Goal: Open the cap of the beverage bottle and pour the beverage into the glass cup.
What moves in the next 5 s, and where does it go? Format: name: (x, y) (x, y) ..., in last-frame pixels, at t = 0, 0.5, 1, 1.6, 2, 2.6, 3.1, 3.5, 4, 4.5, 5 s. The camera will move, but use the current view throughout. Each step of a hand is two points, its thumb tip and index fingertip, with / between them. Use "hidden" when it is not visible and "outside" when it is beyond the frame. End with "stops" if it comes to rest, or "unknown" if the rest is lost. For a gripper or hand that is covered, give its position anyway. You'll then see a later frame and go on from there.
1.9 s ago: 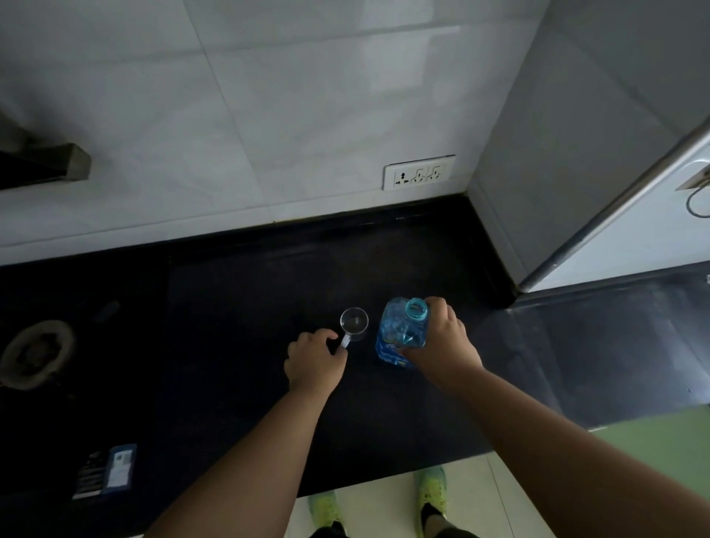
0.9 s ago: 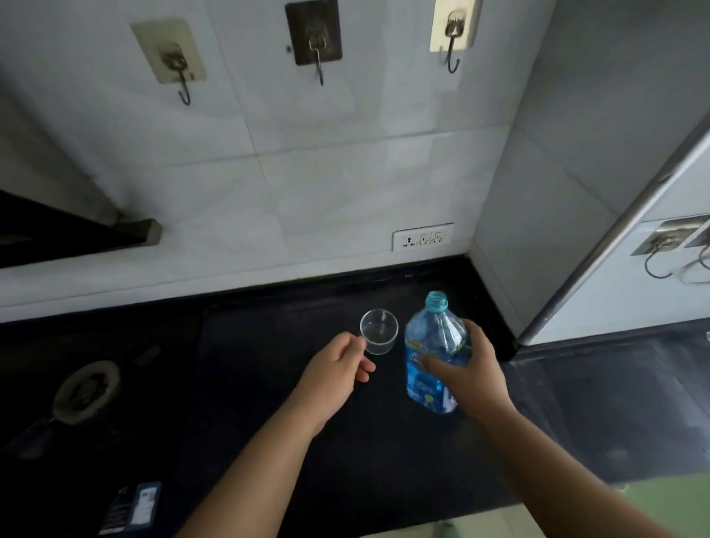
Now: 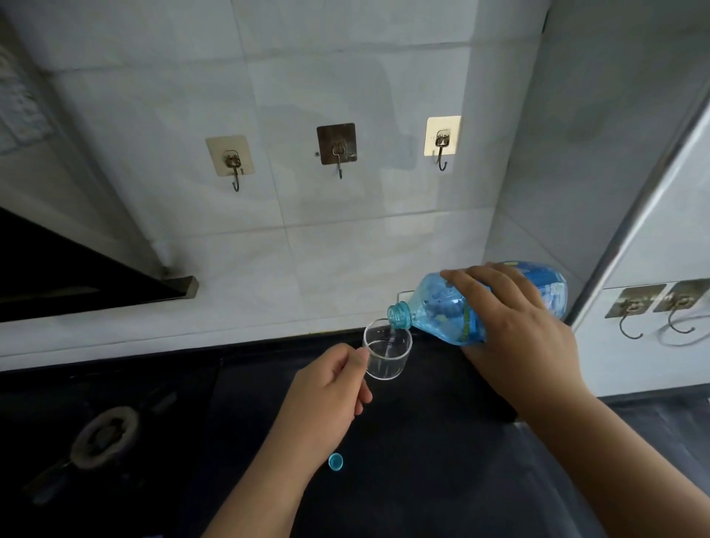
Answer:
blue plastic beverage bottle: (483, 303) (487, 294) (482, 293) (479, 289) (478, 286) (477, 282) (476, 281) (475, 284) (452, 328) (431, 426) (410, 444)
small glass cup with handle: (387, 348) (387, 348) (384, 349) (381, 350) (380, 349) (378, 350) (378, 351) (377, 352) (376, 361) (370, 397) (369, 427)
left hand: (362, 346)/(366, 385) (362, 345)/(368, 383) (359, 345)/(367, 381) (356, 346)/(363, 384) (355, 347)/(363, 383) (353, 348)/(360, 386) (353, 348)/(360, 383) (353, 348)/(360, 385) (353, 359)/(361, 390) (354, 405)/(363, 423) (357, 441)/(367, 447)
right hand: (463, 341)/(456, 274) (472, 332)/(455, 271) (464, 329)/(445, 273) (464, 331)/(443, 273) (464, 327)/(440, 272) (465, 324)/(440, 269) (464, 320)/(438, 268) (463, 323)/(438, 271) (441, 360)/(446, 296) (422, 442)/(444, 398) (408, 466)/(426, 418)

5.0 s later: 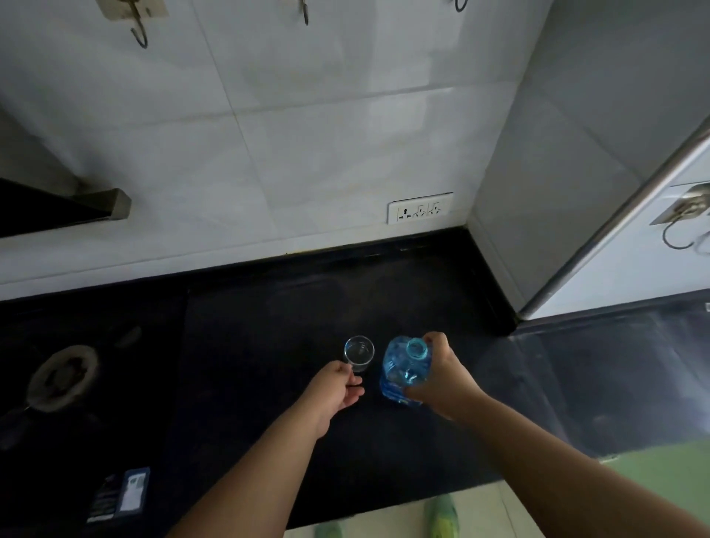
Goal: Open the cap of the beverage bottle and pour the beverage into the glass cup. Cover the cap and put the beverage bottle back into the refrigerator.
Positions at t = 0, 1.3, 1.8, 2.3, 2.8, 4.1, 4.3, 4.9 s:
blue plastic beverage bottle: (404, 369) (392, 330) (270, 335) (239, 356) (254, 338) (267, 290) (276, 286) (304, 306)
light blue bottle cap: (323, 392) (323, 392) (323, 392) (330, 355) (339, 303) (337, 225) (344, 228) (368, 271)
left hand: (346, 367)/(357, 373) (381, 389)/(362, 322) (301, 373)/(262, 316) (266, 392)/(226, 341) (285, 383)/(241, 315) (290, 367)/(247, 252) (294, 354)/(247, 252) (307, 371)/(270, 267)
right hand: (402, 392)/(421, 342) (383, 363)/(394, 293) (334, 373)/(329, 317) (328, 414)/(319, 398) (326, 309)/(318, 301) (309, 150)/(357, 208) (330, 217)/(364, 228) (370, 207)/(418, 274)

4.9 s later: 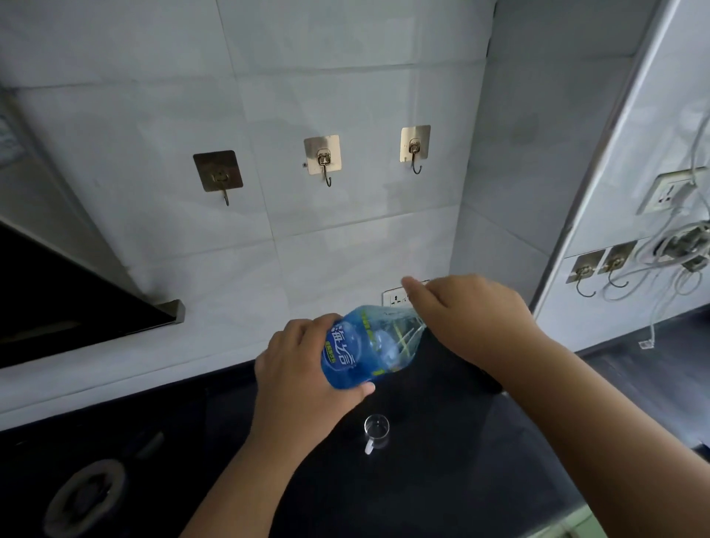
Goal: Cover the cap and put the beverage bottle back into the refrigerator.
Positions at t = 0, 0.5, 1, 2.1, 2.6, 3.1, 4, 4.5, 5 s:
blue plastic beverage bottle: (372, 346) (371, 354) (370, 348) (344, 393) hidden hidden hidden hidden hidden
light blue bottle cap: (423, 305) (436, 323) hidden (316, 320) hidden hidden hidden hidden hidden
left hand: (378, 392)/(348, 324) (376, 408)/(355, 327) (374, 389)/(342, 326) (395, 405)/(333, 386) unknown
right hand: (410, 279)/(438, 315) (414, 301)/(440, 331) (419, 289)/(444, 329) (399, 425)/(366, 380) outside unknown

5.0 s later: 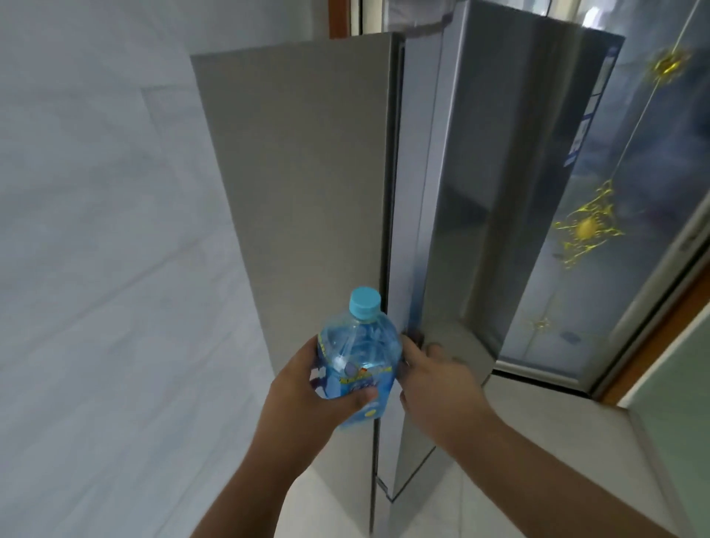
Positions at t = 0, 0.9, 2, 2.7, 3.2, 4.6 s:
blue plastic beverage bottle: (358, 366) (509, 397) outside outside (700, 139) outside
light blue bottle cap: (365, 303) (521, 330) outside hidden hidden (708, 142)
gray upper refrigerator door: (494, 233) (630, 307) (698, 286) stops
left hand: (374, 394)/(348, 347) (513, 436)/(491, 363) outside (665, 122)/(646, 93) (625, 156)/(608, 144) outside
right hand: (418, 408)/(407, 378) (578, 443)/(579, 425) outside outside (706, 170)/outside outside

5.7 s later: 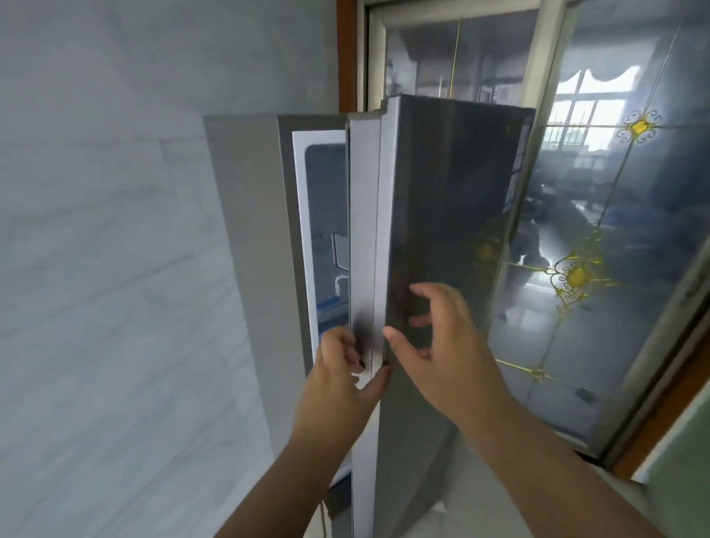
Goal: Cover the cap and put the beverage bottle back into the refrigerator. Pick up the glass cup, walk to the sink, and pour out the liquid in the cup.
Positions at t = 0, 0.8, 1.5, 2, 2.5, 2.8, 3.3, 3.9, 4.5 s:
gray upper refrigerator door: (438, 283) (386, 269) (427, 310) hidden hidden hidden hidden hidden hidden
left hand: (394, 364)/(360, 344) (322, 336)/(318, 335) (527, 470)/(537, 472) unknown
right hand: (389, 330)/(409, 287) (332, 331)/(332, 289) outside unknown

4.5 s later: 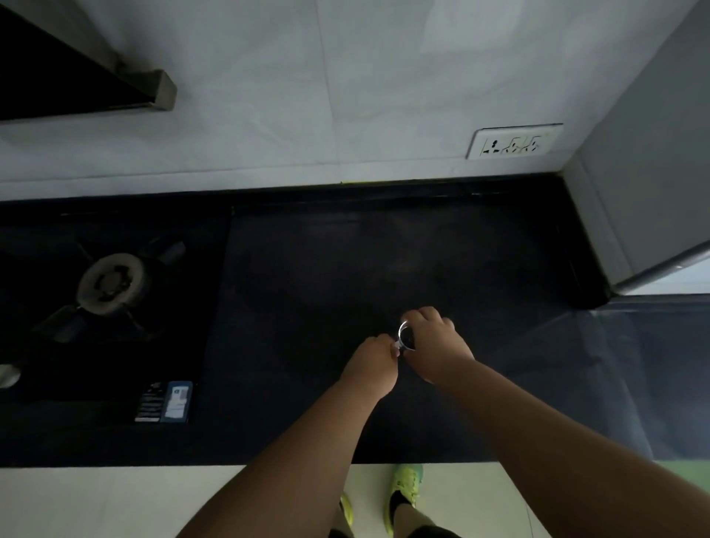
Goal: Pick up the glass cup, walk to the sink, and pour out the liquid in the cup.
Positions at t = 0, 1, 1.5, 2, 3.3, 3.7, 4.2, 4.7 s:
small glass cup with handle: (410, 336) (519, 352) outside hidden hidden hidden hidden hidden
left hand: (394, 347)/(394, 353) (465, 346)/(461, 385) outside unknown
right hand: (409, 350)/(404, 315) (460, 372)/(528, 298) outside unknown

